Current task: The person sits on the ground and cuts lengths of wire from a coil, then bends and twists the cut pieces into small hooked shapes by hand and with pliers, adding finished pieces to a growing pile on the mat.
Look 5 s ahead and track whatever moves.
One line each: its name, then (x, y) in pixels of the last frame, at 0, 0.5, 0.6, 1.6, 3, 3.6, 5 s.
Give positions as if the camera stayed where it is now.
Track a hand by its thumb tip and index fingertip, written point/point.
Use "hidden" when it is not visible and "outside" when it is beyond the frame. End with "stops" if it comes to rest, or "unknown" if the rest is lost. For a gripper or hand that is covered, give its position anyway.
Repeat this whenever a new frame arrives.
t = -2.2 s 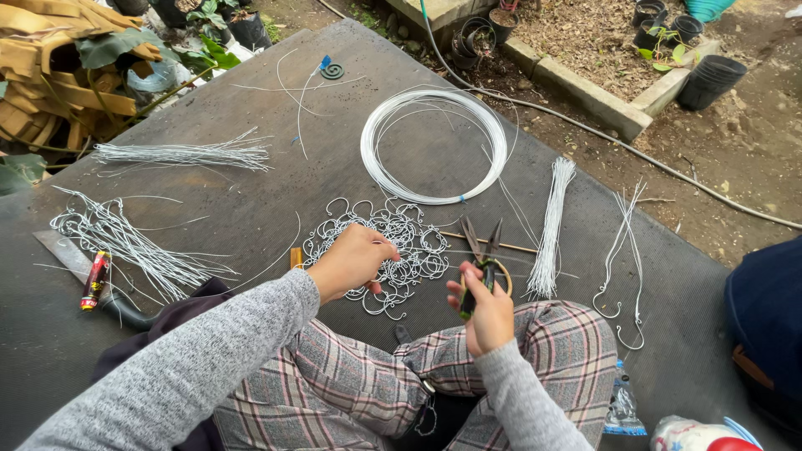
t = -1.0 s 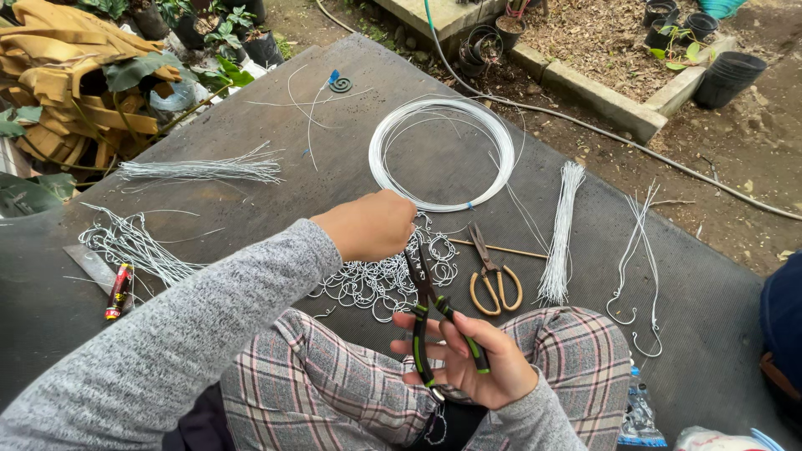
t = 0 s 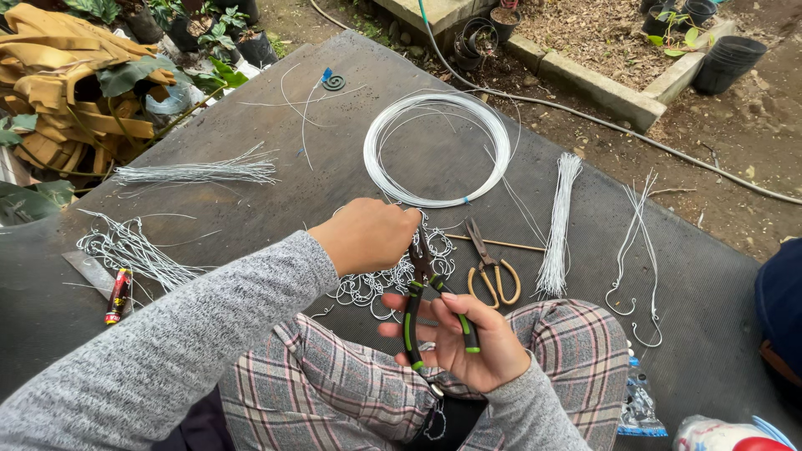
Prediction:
black and green pliers: (427, 283) (417, 284) (417, 285) (412, 369) (416, 367) stops
wire hanger with hook: (420, 223) (417, 220) (417, 221) (390, 207) (439, 240) (451, 239) (469, 231)
left hand: (398, 238)/(398, 227) (397, 234)/(397, 224) (399, 232)/(396, 225) (401, 213)/(395, 240) (432, 239)/(432, 260) (440, 239)/(438, 250) (437, 244)/(421, 249)
right hand: (451, 291)/(463, 334) (427, 296)/(394, 307) (424, 296)/(412, 321) (411, 394)/(446, 388) (465, 252)/(451, 242) (463, 250)/(457, 239) (433, 391)/(431, 363)

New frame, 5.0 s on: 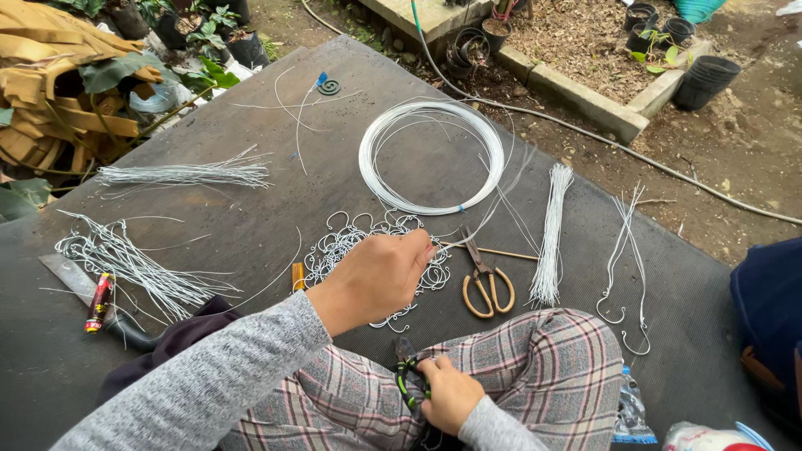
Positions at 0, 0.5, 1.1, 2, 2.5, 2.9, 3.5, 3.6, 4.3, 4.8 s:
black and green pliers: (409, 372) (402, 354) (436, 305) (438, 300) (440, 297) (440, 299) (461, 300) (461, 300) (459, 294) (470, 300)
wire hanger with hook: (466, 239) (471, 228) (460, 208) (458, 208) (455, 206) (457, 207) (475, 246) (480, 252) (485, 259) (455, 247)
left hand: (434, 252)/(418, 257) (437, 247)/(424, 250) (432, 232)/(430, 233) (433, 232)/(429, 235) (430, 231)/(426, 237) (426, 228)/(429, 241) (430, 248)/(434, 270) (431, 251)/(434, 274) (429, 261)/(432, 282) (418, 264)/(402, 261)
right hand: (424, 399)/(422, 370) (392, 376)/(415, 367) (416, 327)/(416, 325) (418, 321)/(421, 323) (423, 315)/(427, 321) (424, 317)/(429, 315) (451, 311)/(460, 301) (453, 309)/(461, 300) (448, 302)/(456, 297) (465, 327)/(454, 320)

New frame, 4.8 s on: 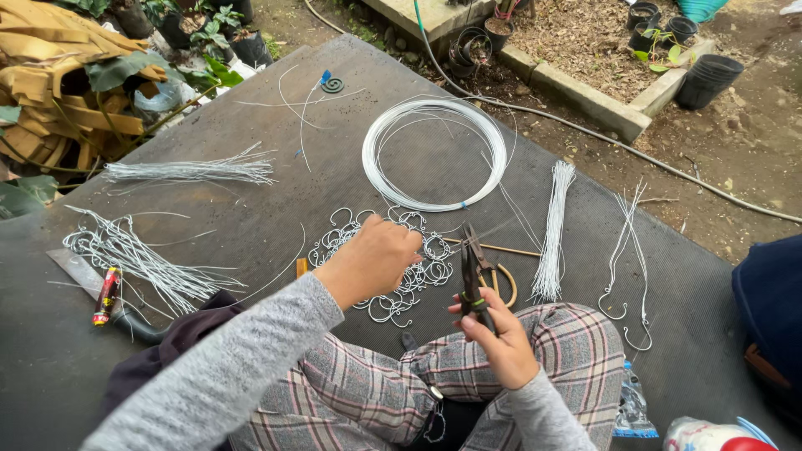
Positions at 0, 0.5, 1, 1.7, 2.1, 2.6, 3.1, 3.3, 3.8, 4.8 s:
black and green pliers: (472, 296) (458, 322) (458, 319) (459, 314) (458, 307) (465, 302) (461, 293) (465, 309) (441, 312) (443, 309)
wire hanger with hook: (457, 243) (443, 284) (451, 285) (453, 277) (457, 265) (439, 273) (423, 268) (441, 244) (458, 247) (458, 246)
left hand: (421, 260)/(405, 257) (390, 283)/(381, 284) (394, 287)/(385, 286) (392, 279)/(397, 273) (412, 264)/(405, 265) (417, 253)/(409, 275) (409, 250)/(402, 269) (404, 232)/(403, 255) (422, 254)/(408, 268) (424, 251)/(414, 267)
right hand: (467, 323)/(456, 316) (461, 346)/(474, 357) (459, 344)/(482, 353) (456, 337)/(460, 340) (454, 331)/(463, 327) (465, 318)/(476, 312) (462, 310)/(470, 295) (460, 328)/(465, 308) (450, 349)/(433, 346) (443, 337)/(438, 343)

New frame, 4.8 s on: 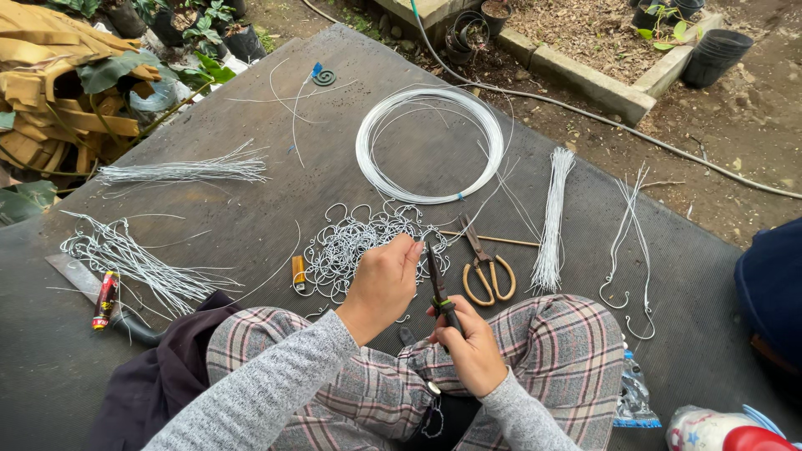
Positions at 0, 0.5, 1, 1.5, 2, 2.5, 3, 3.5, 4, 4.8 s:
black and green pliers: (442, 302) (441, 302) (448, 300) (446, 300) (445, 300) (442, 301) (440, 296) (440, 294) (436, 297) (414, 375)
wire hanger with hook: (455, 238) (453, 243) (441, 269) (436, 278) (437, 273) (450, 247) (452, 245) (453, 243) (459, 245) (466, 271)
left hand: (420, 245)/(410, 261) (410, 241)/(413, 263) (432, 295)/(414, 285) (433, 287)/(409, 286) (433, 281)/(416, 283) (421, 252)/(405, 272) (421, 247)/(406, 268) (420, 243)/(407, 266) (406, 229)/(401, 264) (428, 213)/(404, 249)
right hand: (442, 330)/(438, 336) (441, 324)/(436, 320) (451, 326)/(441, 323) (454, 328)/(451, 334) (453, 326)/(450, 330) (449, 320)/(438, 325) (449, 320)/(434, 317) (449, 319)/(439, 318) (441, 317)/(428, 316) (449, 311)/(458, 289)

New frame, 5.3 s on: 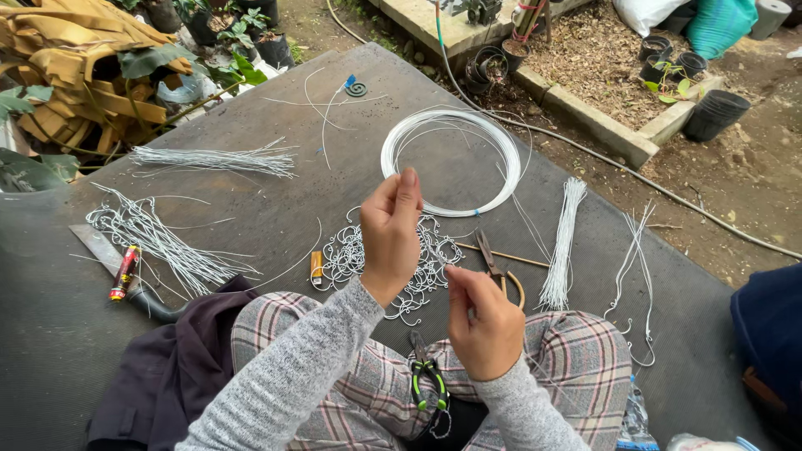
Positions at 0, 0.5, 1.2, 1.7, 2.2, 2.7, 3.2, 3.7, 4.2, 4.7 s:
wire hanger with hook: (441, 259) (448, 264) (448, 248) (447, 270) (538, 248) (526, 267) (658, 273) (653, 302) (651, 295) (651, 295)
left hand: (408, 173)/(415, 210) (464, 225)/(425, 246) (411, 164)/(439, 186) (381, 103)/(426, 162) (385, 135)/(421, 125) (518, 371)/(545, 298) (391, 267)/(383, 238) (411, 276)/(401, 248) (415, 281)/(405, 260) (410, 272)/(400, 264)
right hand: (452, 283)/(451, 269) (449, 284)/(447, 271) (452, 263)/(456, 258) (457, 282)/(452, 274) (511, 282)/(528, 258) (539, 322)/(539, 310) (663, 299)/(655, 290) (662, 311)/(673, 318) (434, 252)/(436, 240) (386, 232)/(396, 221)

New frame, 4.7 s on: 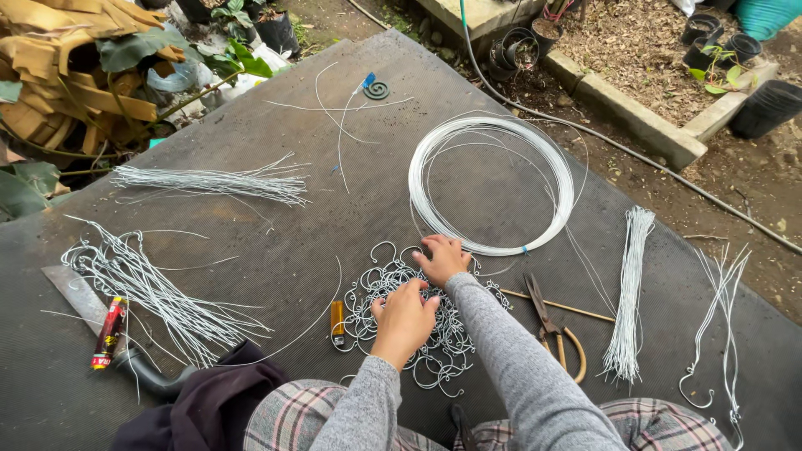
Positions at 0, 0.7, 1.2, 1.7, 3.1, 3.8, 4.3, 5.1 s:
left hand: (435, 300)/(423, 288) (421, 266)/(408, 247) (409, 275)/(407, 259) (412, 281)/(411, 265) (309, 275)/(322, 271) (284, 277)/(297, 272) (286, 275)/(300, 270) (309, 268)/(323, 265)
right hand: (407, 251)/(417, 237) (433, 298)/(426, 295) (453, 226)/(455, 212) (416, 195)/(433, 162) (463, 309)/(453, 292) (466, 287)/(461, 277) (450, 259)/(444, 251) (519, 143)/(515, 147)

